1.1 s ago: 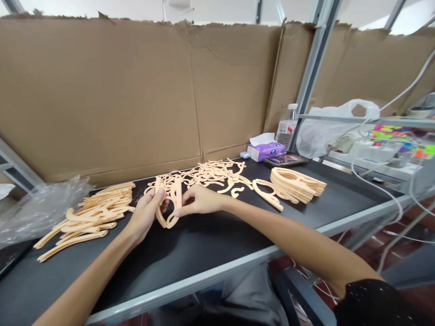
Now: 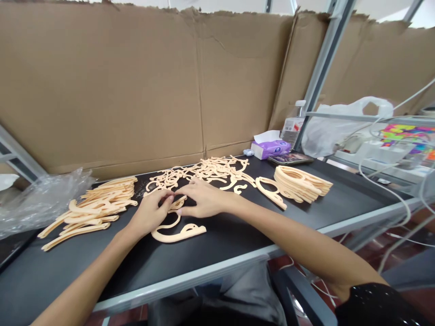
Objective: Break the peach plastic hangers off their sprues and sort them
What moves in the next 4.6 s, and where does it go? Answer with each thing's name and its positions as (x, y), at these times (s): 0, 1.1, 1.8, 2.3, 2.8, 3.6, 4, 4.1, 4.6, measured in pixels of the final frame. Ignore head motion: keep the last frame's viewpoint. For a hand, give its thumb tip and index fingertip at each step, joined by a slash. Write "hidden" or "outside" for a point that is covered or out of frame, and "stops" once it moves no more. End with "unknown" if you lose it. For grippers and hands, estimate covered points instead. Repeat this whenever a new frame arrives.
folded peach plastic hanger: (177, 225) (172, 223) (175, 224) (233, 219) (279, 186) (291, 176) (299, 177) stops
small peach hanger hook: (239, 189) (239, 189) (239, 189) (239, 189) (239, 189) (239, 189) (220, 199) (208, 199) (186, 207)
left hand: (173, 198)/(176, 198) (175, 198)/(177, 201) (173, 194)/(174, 199) (176, 197)/(177, 201) (177, 198)/(178, 203) (177, 198)/(178, 202) (173, 198)/(176, 199) (171, 199)/(175, 199) (164, 199)/(170, 196)
right hand: (179, 214)/(174, 197) (186, 232)/(183, 206) (187, 239)/(184, 208) (245, 233)/(239, 204) (279, 192)/(292, 180) (273, 192)/(278, 186) (231, 196)/(233, 197) (222, 195)/(225, 198) (202, 201)/(204, 205)

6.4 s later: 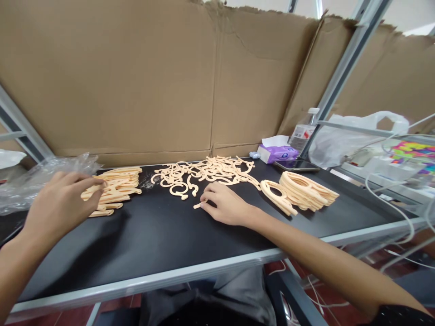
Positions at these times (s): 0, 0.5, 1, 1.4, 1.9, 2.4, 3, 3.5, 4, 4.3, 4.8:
small peach hanger hook: (200, 206) (210, 189) (204, 191) (204, 191) (208, 185) (206, 190) (206, 193) (204, 197) (207, 196) (213, 195) (230, 195)
curved peach hanger arm: (95, 182) (187, 214) (202, 217) (197, 212) (196, 210) (195, 204) (191, 199) (191, 202) (180, 204) (180, 204) (178, 210)
left hand: (102, 187)/(102, 186) (172, 214)/(172, 215) (212, 226)/(213, 219) (198, 210)/(201, 214) (193, 207)/(199, 210) (194, 207)/(194, 208) (187, 202)/(189, 205) (187, 204)/(189, 208) (162, 180)/(165, 180) (159, 185)/(167, 183) (173, 192)/(171, 195)
right hand: (202, 203)/(202, 206) (209, 198)/(208, 192) (210, 191)/(207, 191) (210, 192)/(210, 193) (219, 187)/(215, 187) (210, 189)/(211, 195) (208, 189)/(211, 197) (205, 195)/(212, 202) (209, 194)/(211, 197) (202, 198)/(199, 197) (193, 214)/(190, 219)

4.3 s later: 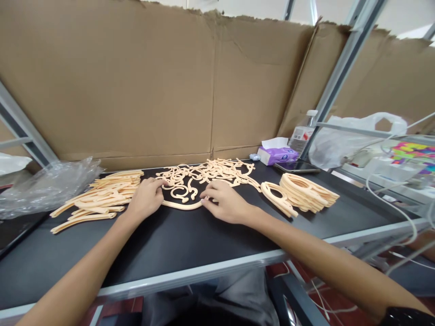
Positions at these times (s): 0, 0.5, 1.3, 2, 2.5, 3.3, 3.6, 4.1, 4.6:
small peach hanger hook: (215, 197) (231, 196) stops
curved peach hanger arm: (181, 206) (180, 213) (189, 214) (191, 193) (201, 189) (210, 201) (211, 200) (211, 202) (213, 208)
peach C-shaped hanger hook: (165, 184) (161, 183) (164, 184) (176, 179) (176, 179) (175, 190) (176, 201) (180, 205) (180, 207)
left hand: (161, 188)/(168, 186) (175, 195)/(172, 197) (171, 198)/(167, 202) (183, 190)/(180, 184) (185, 192)/(177, 183) (188, 204)/(184, 199) (187, 206)/(185, 206) (189, 205)/(187, 207) (188, 205)/(188, 209)
right hand: (203, 200)/(200, 199) (195, 216)/(191, 221) (191, 218)/(191, 215) (195, 198)/(193, 198) (195, 197)/(196, 199) (198, 206)/(193, 208) (199, 201)/(193, 203) (201, 201)/(194, 202) (200, 203)/(196, 207)

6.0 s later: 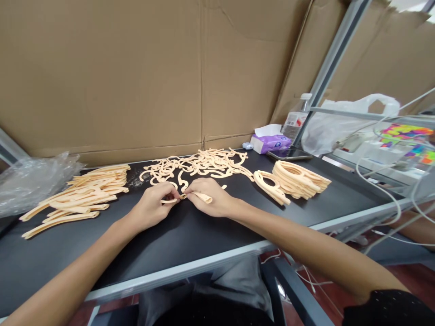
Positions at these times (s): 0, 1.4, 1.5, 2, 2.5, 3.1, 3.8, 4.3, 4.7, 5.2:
curved peach hanger arm: (200, 196) (208, 173) (197, 181) (189, 184) (156, 187) (151, 179) (118, 167) (92, 157) (119, 161) (136, 172)
peach C-shaped hanger hook: (170, 201) (158, 172) (158, 169) (153, 167) (162, 159) (154, 151) (154, 150) (67, 126) (109, 135) (151, 154)
curved peach hanger arm: (59, 220) (59, 220) (59, 220) (59, 220) (59, 220) (59, 220) (59, 220) (91, 217) (129, 219) (174, 187)
left hand: (179, 198)/(177, 202) (174, 184)/(169, 177) (173, 184)/(169, 177) (179, 193)/(183, 181) (173, 183)/(166, 184) (161, 175)/(161, 175) (151, 170)/(156, 164) (93, 151)/(100, 145) (121, 158)/(128, 152) (156, 175)/(158, 181)
right hand: (190, 195)/(184, 200) (192, 181)/(188, 181) (192, 182)/(188, 182) (189, 179)/(190, 184) (199, 180)/(195, 183) (183, 197)/(180, 192) (179, 198)/(180, 195) (101, 233)/(97, 227) (142, 225)/(143, 220) (187, 179)/(187, 185)

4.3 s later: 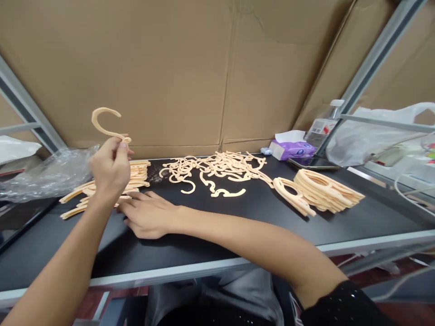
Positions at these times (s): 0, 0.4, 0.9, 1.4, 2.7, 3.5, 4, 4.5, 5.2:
curved peach hanger arm: (122, 149) (145, 156) (160, 167) (174, 179) hidden hidden hidden hidden hidden
peach C-shaped hanger hook: (105, 120) (139, 130) (174, 151) (183, 157) (189, 186) (188, 176) (194, 183) (191, 187) (194, 187)
curved peach hanger arm: (117, 205) (150, 211) (196, 184) (209, 178) (224, 174) (226, 171) (229, 169) (227, 173) (227, 179)
left hand: (124, 144)/(129, 139) (148, 152)/(153, 148) (177, 172)/(178, 177) (190, 180)/(184, 189) (192, 186)/(194, 186) (193, 183)/(194, 185) (193, 184)/(193, 182) (191, 186)/(197, 186) (191, 193)/(197, 191)
right hand: (125, 221)/(121, 215) (162, 218)/(162, 213) (207, 178)/(207, 184) (215, 158)/(218, 169) (206, 181)/(202, 179) (207, 178)/(204, 176) (209, 176)/(206, 174) (208, 179)/(204, 178) (207, 184)/(202, 185)

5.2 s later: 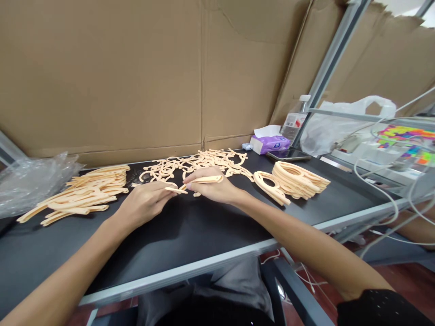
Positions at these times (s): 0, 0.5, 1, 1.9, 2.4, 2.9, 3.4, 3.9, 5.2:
peach C-shaped hanger hook: (175, 190) (174, 192) (174, 189) (176, 193) (172, 200) (173, 206) (174, 206) (172, 207) (153, 174)
curved peach hanger arm: (205, 179) (205, 177) (201, 177) (203, 177) (203, 179) (201, 187) (202, 186) (202, 185) (203, 169)
left hand: (172, 196)/(179, 194) (174, 200)/(179, 197) (175, 196)/(178, 196) (171, 194)/(178, 193) (169, 195)/(179, 194) (169, 198)/(181, 195) (168, 199)/(181, 195) (165, 198)/(180, 195) (173, 183)/(170, 181)
right hand: (188, 186)/(182, 187) (189, 189)/(186, 189) (187, 189)/(184, 190) (188, 185)/(183, 185) (188, 186)/(183, 188) (187, 189)/(182, 194) (189, 189)/(183, 193) (189, 189)/(182, 193) (185, 173)/(183, 176)

